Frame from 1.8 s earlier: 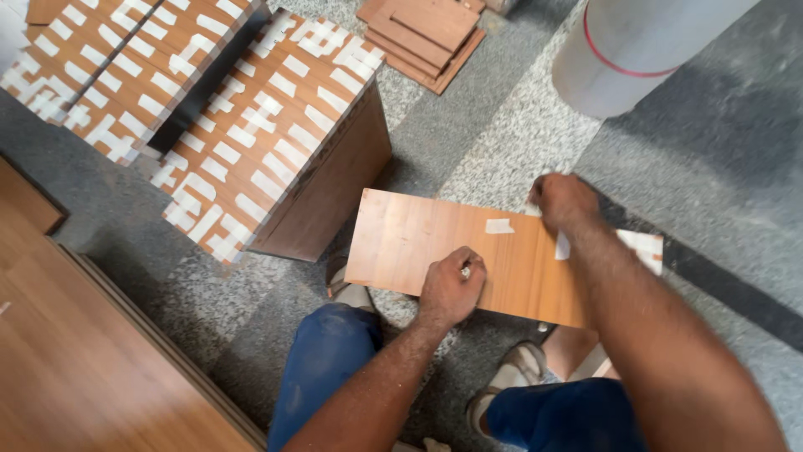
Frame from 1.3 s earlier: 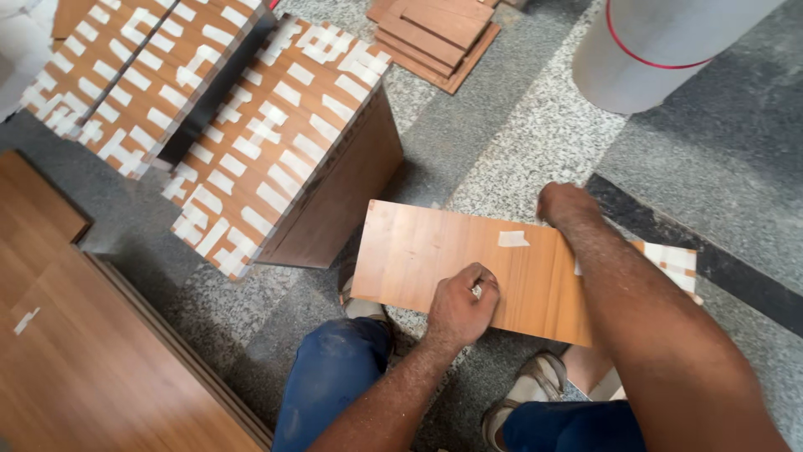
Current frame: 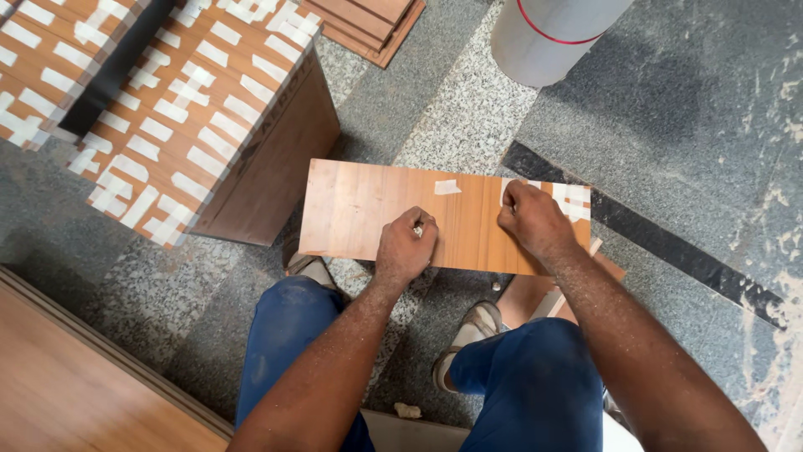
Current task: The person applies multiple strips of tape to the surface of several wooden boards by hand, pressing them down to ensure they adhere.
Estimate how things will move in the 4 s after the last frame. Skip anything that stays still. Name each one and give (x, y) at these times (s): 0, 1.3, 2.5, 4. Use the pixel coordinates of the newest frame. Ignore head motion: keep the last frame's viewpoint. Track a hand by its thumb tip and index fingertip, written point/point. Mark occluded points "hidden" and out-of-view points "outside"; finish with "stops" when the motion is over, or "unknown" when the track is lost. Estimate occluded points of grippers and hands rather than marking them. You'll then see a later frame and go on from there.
left hand: (432, 221)/(429, 224) (431, 219)/(429, 219) (432, 218)/(429, 219) (509, 218)/(511, 211)
right hand: (509, 209)/(514, 205) (512, 160)/(523, 159) (576, 173)/(575, 175) (548, 216)/(556, 227)

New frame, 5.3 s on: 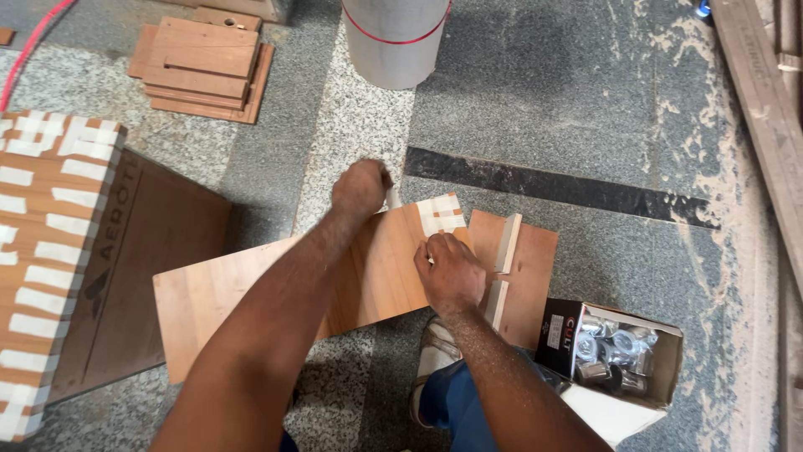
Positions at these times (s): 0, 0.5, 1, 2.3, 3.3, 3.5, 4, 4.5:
left hand: (389, 186)/(386, 185) (385, 183)/(377, 179) (434, 238)/(422, 235) (433, 216)/(418, 186) (415, 166)/(419, 169) (433, 215)/(427, 214) (423, 234)/(423, 226) (427, 231)/(416, 217)
right hand: (422, 245)/(433, 253) (424, 245)/(435, 252) (480, 230)/(488, 233) (468, 231)/(469, 241) (468, 232)/(468, 241) (467, 232)/(469, 240) (467, 232)/(468, 241) (466, 235)/(473, 233)

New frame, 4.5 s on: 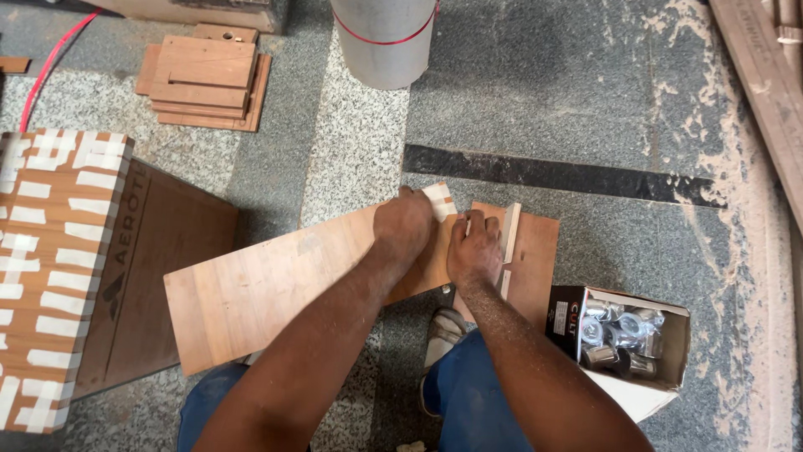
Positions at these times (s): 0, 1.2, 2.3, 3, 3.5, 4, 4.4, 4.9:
patch of overlapping white tape strips: (440, 200) (445, 218) (441, 191) (441, 191) (444, 199) (460, 193) (439, 192) (431, 170)
left hand: (423, 216)/(411, 204) (464, 196)/(449, 205) (409, 210)/(409, 199) (411, 209)/(416, 192) (433, 187)/(437, 166) (458, 208)/(445, 192) (448, 221)/(442, 203) (427, 161)/(424, 163)
right hand: (460, 217)/(467, 216) (456, 215)/(466, 203) (500, 203)/(495, 190) (475, 196)/(477, 206) (472, 204)/(473, 187) (469, 180)/(468, 190) (464, 202)/(460, 208) (483, 192)/(479, 190)

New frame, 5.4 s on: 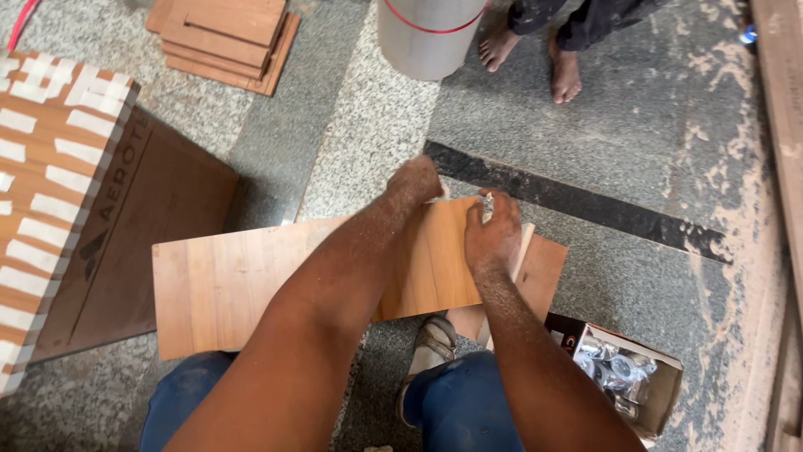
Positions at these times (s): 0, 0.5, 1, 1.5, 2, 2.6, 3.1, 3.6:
crumpled wad of masking tape: hidden hidden hidden hidden (463, 229) hidden hidden (368, 355)
left hand: (444, 182)/(433, 179) (445, 200)/(440, 201) (430, 186)/(429, 181) (465, 159)/(486, 126) (380, 261)/(396, 243) (321, 361)/(312, 349) (242, 315)/(272, 317) (295, 345)/(293, 320)
right hand: (476, 204)/(483, 194) (472, 199)/(481, 192) (462, 200)/(477, 187) (486, 178)/(468, 165) (489, 195)/(473, 182) (366, 323)/(285, 341) (365, 317)/(350, 330) (364, 335)/(356, 335)

